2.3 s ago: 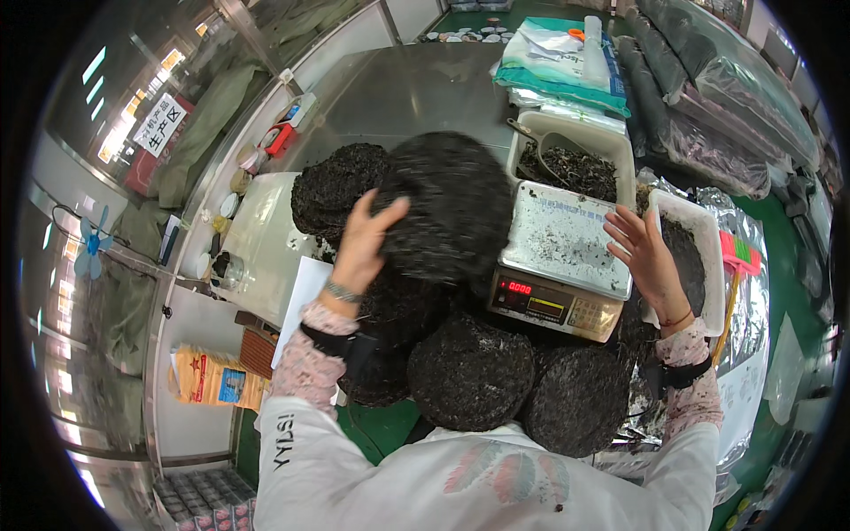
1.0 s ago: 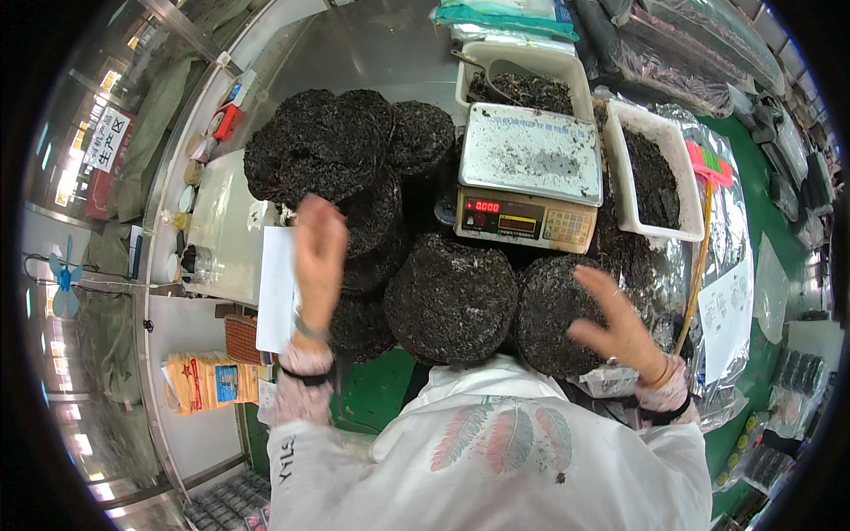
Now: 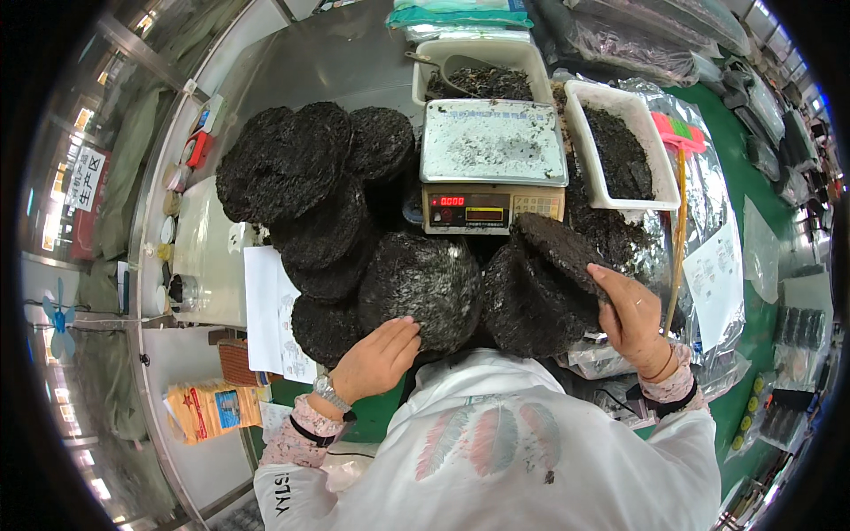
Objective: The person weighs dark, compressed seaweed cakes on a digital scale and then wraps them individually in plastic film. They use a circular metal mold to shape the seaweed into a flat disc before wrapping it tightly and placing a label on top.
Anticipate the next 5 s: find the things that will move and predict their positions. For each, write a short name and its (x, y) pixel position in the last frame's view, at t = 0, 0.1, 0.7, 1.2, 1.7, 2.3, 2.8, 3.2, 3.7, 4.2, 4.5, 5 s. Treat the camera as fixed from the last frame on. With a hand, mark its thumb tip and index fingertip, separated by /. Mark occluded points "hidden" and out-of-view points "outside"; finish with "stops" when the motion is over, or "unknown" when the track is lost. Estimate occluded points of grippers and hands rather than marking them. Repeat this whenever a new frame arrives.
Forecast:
round dark seaweed cake: (559, 255) (565, 248) (518, 167) (501, 160) (501, 160) (501, 160) (501, 160) (501, 160) (501, 160) (501, 160) (501, 160) hidden
round dark seaweed cake: (421, 291) (421, 291) (419, 290) (425, 260) (334, 215) (466, 144) (512, 200) (550, 190) (598, 191) (590, 189) (581, 181) (510, 147)
round dark seaweed cake: hidden hidden hidden hidden (448, 300) (519, 243) hidden hidden hidden hidden hidden hidden
left hand: (406, 352)/(411, 336) (405, 351)/(408, 335) (380, 338)/(386, 326) (425, 307)/(422, 287) (268, 225)/(274, 217) (387, 138)/(405, 135) (434, 176)/(446, 179) (484, 170)/(481, 168) (483, 179)/(478, 177) (477, 175)/(473, 176) (476, 169)/(472, 177) (458, 65)/(440, 61)
right hand: (610, 301)/(599, 273) (597, 302)/(580, 277) (574, 159)/(574, 156) (472, 288)/(460, 246) (513, 314)/(500, 292) (575, 254)/(582, 230) (579, 234)/(579, 205) (613, 211)/(600, 196) (639, 220)/(636, 207) (634, 216)/(631, 203) (625, 202)/(618, 190) (579, 174)/(584, 174)

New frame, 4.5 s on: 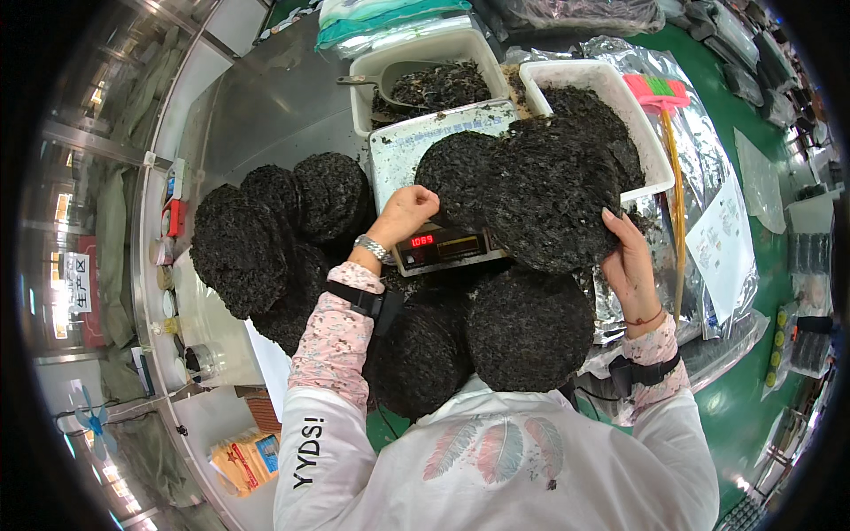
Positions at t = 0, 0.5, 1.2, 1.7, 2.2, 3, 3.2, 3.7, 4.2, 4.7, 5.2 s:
round dark seaweed cake: (552, 196) (467, 169) (467, 169) hidden hidden hidden hidden hidden hidden hidden hidden
round dark seaweed cake: (530, 328) (530, 328) (526, 329) (443, 232) (465, 169) (465, 169) (465, 169) (465, 169) (465, 169) (465, 169) hidden
left hand: (435, 202)/(434, 210) (383, 94)/(364, 91) (496, 404)/(531, 350) (387, 269)/(400, 246) (489, 261)/(486, 222) (421, 326)/(412, 297) (412, 326)/(406, 301) (414, 333)/(410, 310) (448, 411)/(422, 354) (448, 404)/(417, 360) (428, 188)/(407, 198)
right hand: (608, 212)/(599, 196) (549, 189)/(558, 177) (587, 325)/(589, 304) (616, 290)/(578, 289) (620, 172)/(641, 155) (594, 151)/(609, 135) (593, 136)/(601, 114) (539, 170)/(533, 117) (556, 381)/(540, 323) (556, 392)/(528, 342) (507, 127)/(507, 131)

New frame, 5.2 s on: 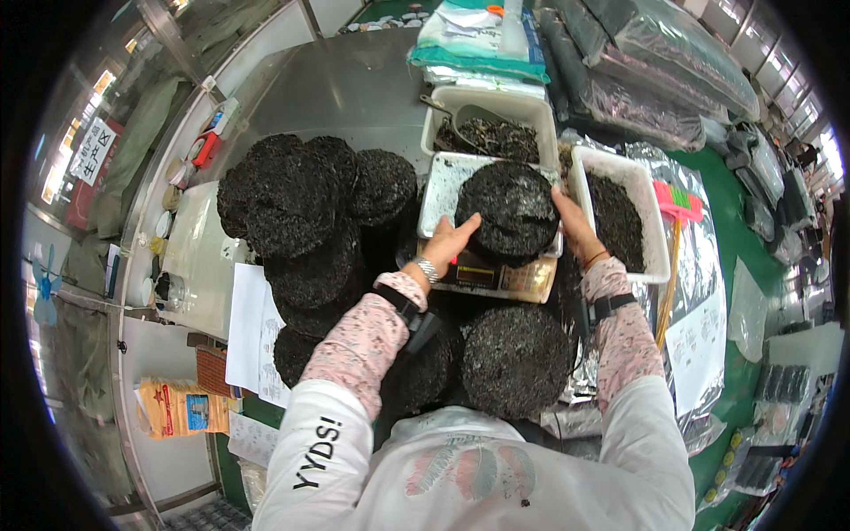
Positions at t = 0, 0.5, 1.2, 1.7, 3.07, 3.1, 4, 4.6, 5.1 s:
stack of dark seaweed cakes: (507, 212) (513, 198) (223, 308) (253, 292) (245, 289) stops
round dark seaweed cake: (517, 360) (517, 360) (517, 360) (517, 360) (531, 357) (539, 348) (513, 225) hidden hidden
round dark seaweed cake: (414, 361) (414, 361) (414, 361) (414, 361) (414, 361) (414, 361) (485, 196) (503, 225) (503, 225)
round dark seaweed cake: hidden hidden hidden hidden (514, 361) (514, 361) (514, 361) (514, 361) (522, 204)
left hand: (479, 214)/(450, 219) (488, 196)/(440, 189) (199, 350)/(203, 336) (240, 309)/(245, 317) (408, 414)/(399, 364) (411, 413)/(399, 363) (463, 233)/(459, 210) (401, 419)/(415, 369) (380, 394)/(391, 367)
right hand: (556, 190)/(551, 195) (569, 184)/(552, 180) (477, 242)/(442, 230) (506, 372)/(491, 348) (540, 396)/(545, 360) (551, 386)/(558, 353) (513, 434)/(514, 374) (528, 285)/(528, 238) (548, 229)/(546, 200)

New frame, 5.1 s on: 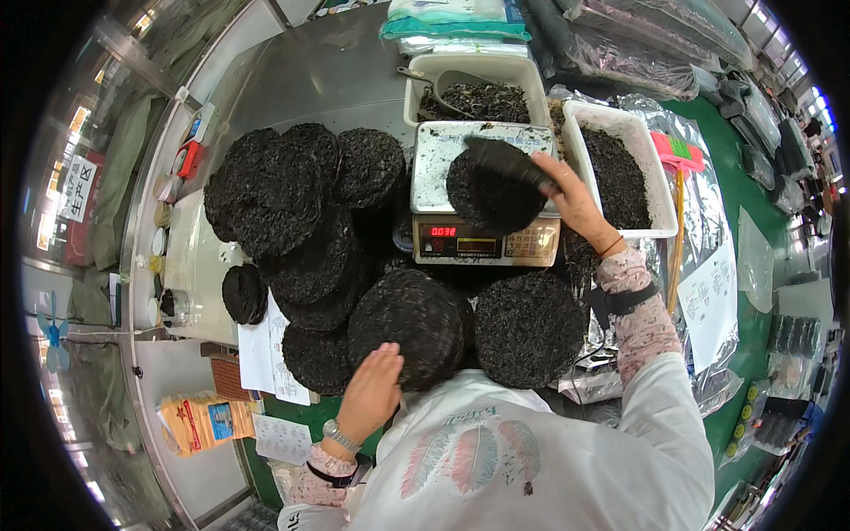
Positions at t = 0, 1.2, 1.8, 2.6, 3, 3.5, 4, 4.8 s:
round dark seaweed cake: (405, 329) (375, 235) (491, 176) stops
round dark seaweed cake: hidden hidden (416, 332) (416, 332) (380, 291) (474, 280) (495, 268) (567, 294)
left hand: (391, 384)/(397, 355) (323, 264)/(334, 255) (436, 221)/(430, 214) (420, 384)/(424, 357) (318, 313)/(318, 293) (408, 299)/(395, 283) (480, 297)/(477, 290) (490, 96)/(488, 99)
right hand: (542, 189)/(536, 159) (563, 189)/(553, 173) (581, 227)/(584, 207) (537, 397)/(526, 341) (532, 338)/(533, 289) (519, 288)/(512, 270) (540, 284)/(529, 266) (615, 302)/(610, 290)

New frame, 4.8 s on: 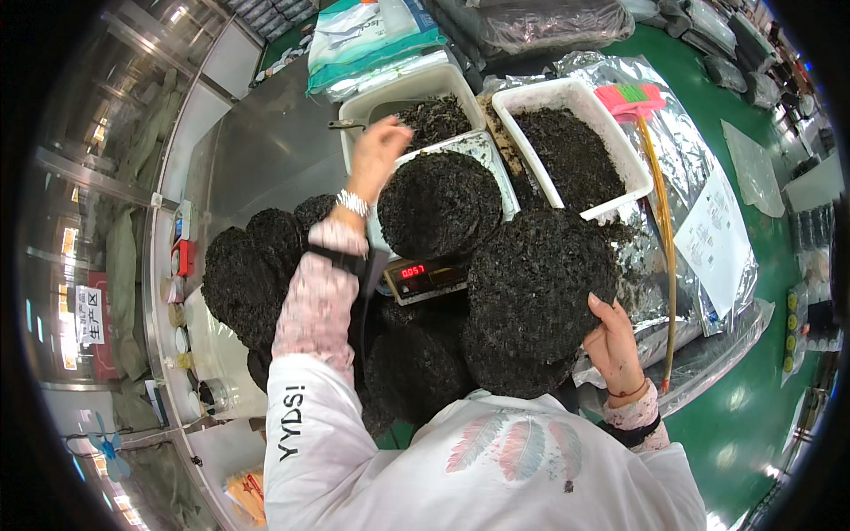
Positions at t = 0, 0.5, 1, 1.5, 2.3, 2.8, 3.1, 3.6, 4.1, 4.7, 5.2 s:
round dark seaweed cake: (541, 303) (522, 292) (531, 305) (588, 249) (583, 195) stops
stack of dark seaweed cakes: hidden hidden hidden (439, 205) (446, 202) (424, 205) (272, 296) (326, 420) (337, 399) (323, 410) (323, 410)
round dark seaweed cake: hidden (418, 370) (418, 370) (418, 370) (418, 370) (418, 370) (418, 370) (418, 370) (418, 370) (418, 370) (356, 346)
left hand: (404, 132)/(406, 133) (499, 310)/(484, 293) (454, 276)/(460, 255) (397, 229)/(373, 223) (408, 190)/(386, 198) (378, 210)/(357, 205) (222, 342)/(230, 327) (318, 453)/(318, 439) (325, 431)/(328, 435) (443, 417)/(424, 384) (304, 388)/(316, 378)
right hand: (591, 297)/(586, 285) (525, 312)/(535, 286) (559, 290)/(552, 285) (618, 242)/(609, 236) (494, 192)/(501, 193) (520, 170)/(502, 168) (521, 205)/(490, 200) (542, 225)/(513, 227) (529, 261)/(505, 259) (533, 397)/(504, 352) (552, 364)/(537, 347)

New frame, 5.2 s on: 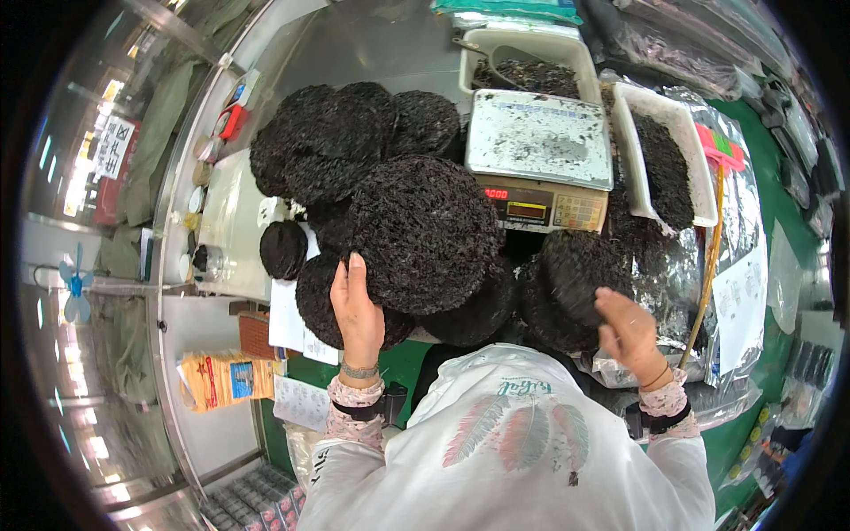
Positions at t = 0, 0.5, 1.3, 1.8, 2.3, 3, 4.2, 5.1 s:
round dark seaweed cake: (671, 192) (671, 192) (671, 192) (671, 192) (671, 192) (671, 192) (682, 194) (533, 178)
round dark seaweed cake: (584, 276) (563, 131) (537, 136) (537, 136) hidden hidden hidden hidden
round dark seaweed cake: (424, 235) (448, 224) (530, 217) (493, 139) (531, 138) hidden hidden hidden
thin round seaweed layer: hidden hidden hidden (637, 179) (523, 143) stops
left hand: (350, 257)/(366, 253) (393, 236)/(407, 218) (546, 262)/(506, 196) (467, 174)/(466, 152) (489, 320)/(494, 277) (450, 329)/(463, 298) (530, 280)/(540, 258) (487, 257)/(493, 241)
right hand: (605, 323)/(602, 300) (590, 188)/(595, 159) (547, 285)/(539, 222) (683, 222)/(674, 197) (546, 230)/(553, 170) unknown

